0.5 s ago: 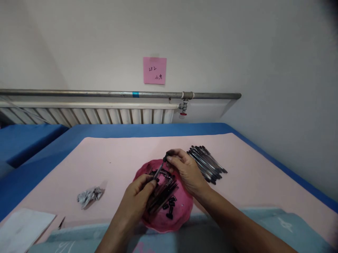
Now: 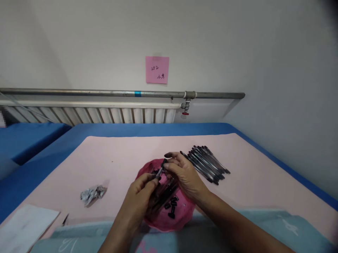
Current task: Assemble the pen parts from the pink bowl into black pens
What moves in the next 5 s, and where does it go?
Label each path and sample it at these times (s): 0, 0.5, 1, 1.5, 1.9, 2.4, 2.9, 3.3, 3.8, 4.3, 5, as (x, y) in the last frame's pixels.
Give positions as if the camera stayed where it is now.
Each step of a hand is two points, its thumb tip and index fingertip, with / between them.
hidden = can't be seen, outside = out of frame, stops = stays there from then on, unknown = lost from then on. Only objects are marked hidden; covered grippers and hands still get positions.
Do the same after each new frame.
clear pen barrel: (156, 177) (153, 180) (148, 177) (149, 178) (151, 179) (153, 179) (154, 181) (154, 184) (156, 179) (149, 172) (154, 175)
black rubber pen grip: (164, 164) (159, 168) (152, 166) (153, 168) (155, 169) (157, 171) (159, 174) (161, 174) (161, 172) (152, 166) (157, 169)
silver pen tip cone: hidden hidden hidden hidden hidden (166, 157) (165, 163) (167, 165) (165, 166) (155, 159) (161, 162)
left hand: (159, 178)/(160, 179) (157, 177)/(157, 170) (152, 173)/(152, 166) (153, 174)/(154, 170) (154, 174)/(155, 171) (156, 177)/(158, 172) (157, 180)/(159, 176) (156, 181)/(156, 177) (158, 179)/(159, 174) (153, 173)/(153, 170) (157, 176)/(157, 173)
right hand: (165, 164)/(166, 156) (160, 173)/(160, 164) (171, 158)/(170, 157) (170, 176)/(168, 181) (171, 178)/(167, 181) (168, 157)/(169, 154) (167, 166)/(166, 157) (169, 167)/(167, 156) (165, 165)/(164, 158) (166, 156)/(161, 160) (161, 161)/(159, 163)

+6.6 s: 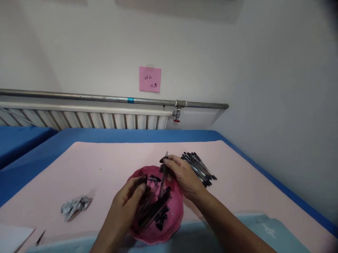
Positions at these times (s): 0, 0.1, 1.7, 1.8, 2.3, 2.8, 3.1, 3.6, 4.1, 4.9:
clear pen barrel: (163, 179) (150, 180) (137, 189) (137, 190) (144, 181) (180, 166) hidden hidden hidden hidden
black rubber pen grip: (165, 164) (153, 170) hidden hidden hidden hidden hidden hidden hidden hidden
silver pen tip cone: (167, 154) (155, 162) hidden hidden hidden hidden hidden hidden hidden hidden
black and clear pen cap: hidden hidden (148, 177) (145, 180) (149, 165) (174, 161) hidden hidden hidden hidden
left hand: (146, 184)/(149, 179) (150, 187)/(152, 179) (139, 192)/(144, 189) (139, 192)/(144, 186) (147, 190)/(146, 172) (136, 180)/(138, 175) (133, 182)/(136, 180) (135, 188)/(140, 186) (146, 195)/(150, 197) (144, 192)/(145, 192)
right hand: (163, 159)/(163, 164) (153, 168)/(152, 172) (159, 177)/(148, 172) (157, 181)/(144, 175) (147, 181)/(140, 181) (186, 165)/(186, 169) (175, 168)/(175, 172) (156, 188)/(155, 193) (161, 194)/(158, 197) (161, 197)/(155, 201)

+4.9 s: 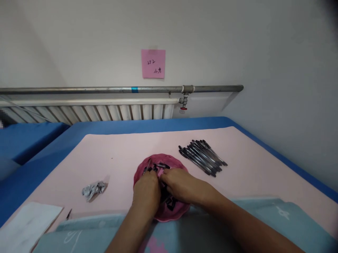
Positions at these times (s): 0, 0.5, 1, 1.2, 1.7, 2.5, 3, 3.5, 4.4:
clear pen barrel: hidden (137, 166) (134, 168) (135, 170) (136, 171) (142, 167) (148, 172) stops
black ink refill: hidden hidden hidden hidden hidden (166, 160) (177, 147) (173, 150) (152, 164)
left hand: (154, 179)/(155, 178) (137, 162)/(138, 164) (134, 163)/(136, 161) (137, 163)/(139, 162) (138, 164)/(140, 162) (144, 169)/(150, 164) (151, 172)/(157, 168) (152, 174)/(157, 173) (150, 172)/(151, 174)
right hand: (171, 183)/(166, 186) (167, 171)/(163, 172) (161, 188)/(158, 191) (158, 191)/(158, 195) (156, 190)/(156, 194) (166, 158)/(162, 153) (170, 150)/(169, 151) (167, 152)/(168, 156) (169, 154)/(163, 149)

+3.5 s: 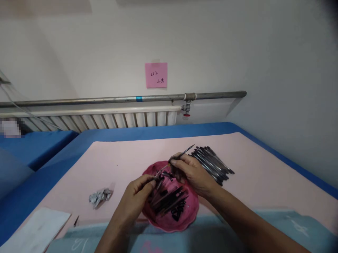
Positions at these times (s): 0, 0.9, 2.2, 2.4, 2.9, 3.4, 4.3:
clear pen barrel: (152, 182) (151, 180) (143, 175) (143, 176) (141, 173) stops
black ink refill: (177, 157) (156, 171) (139, 161) (136, 164) (127, 170) stops
left hand: (156, 181)/(161, 181) (155, 179)/(156, 181) (147, 173)/(143, 170) (147, 174)/(143, 171) (145, 171)/(139, 171) stops
right hand: (171, 160)/(171, 163) (173, 162)/(167, 156) (183, 208)/(180, 215) (180, 210)/(178, 215) (164, 173)/(164, 172) (163, 175)/(164, 173) (160, 179)/(159, 178)

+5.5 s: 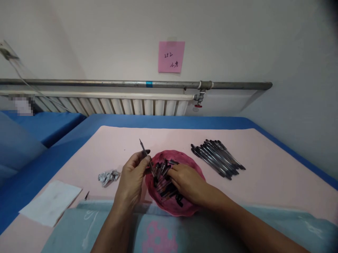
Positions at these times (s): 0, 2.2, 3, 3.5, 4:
clear pen barrel: (148, 160) (165, 167) (159, 166) (152, 165) (154, 164)
black rubber pen grip: hidden (174, 155) (164, 158) (157, 154) (159, 155)
left hand: (151, 155)/(151, 152) (171, 167)/(167, 154) (165, 163)/(164, 153) (159, 158)/(161, 157) (161, 159)/(162, 160)
right hand: (172, 177)/(170, 180) (175, 159)/(173, 151) (177, 154)/(175, 149) (184, 162)/(180, 164) (181, 169)/(179, 173)

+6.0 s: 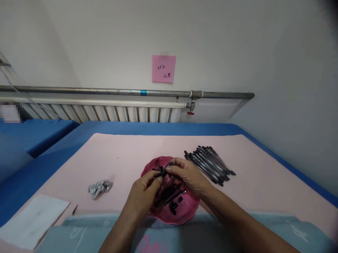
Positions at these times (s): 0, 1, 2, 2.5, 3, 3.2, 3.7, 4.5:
clear pen barrel: hidden (158, 177) (140, 170) (143, 172) (149, 173) (151, 175) (151, 178) (158, 172)
black rubber pen grip: hidden (163, 169) (142, 158) (147, 162) (152, 164) (156, 169) (158, 174) hidden
silver pen tip cone: (166, 168) (166, 163) (144, 152) (149, 155) (156, 158) (160, 163) hidden hidden
black and clear pen cap: hidden hidden hidden hidden (168, 158) (170, 161) (164, 170) (167, 158)
right hand: (167, 167)/(168, 168) (167, 165)/(164, 164) (172, 166)/(170, 169) (175, 173)/(171, 176) (172, 164)/(168, 160) (176, 164)/(169, 162) (174, 167)/(163, 165) (164, 170)/(161, 170)

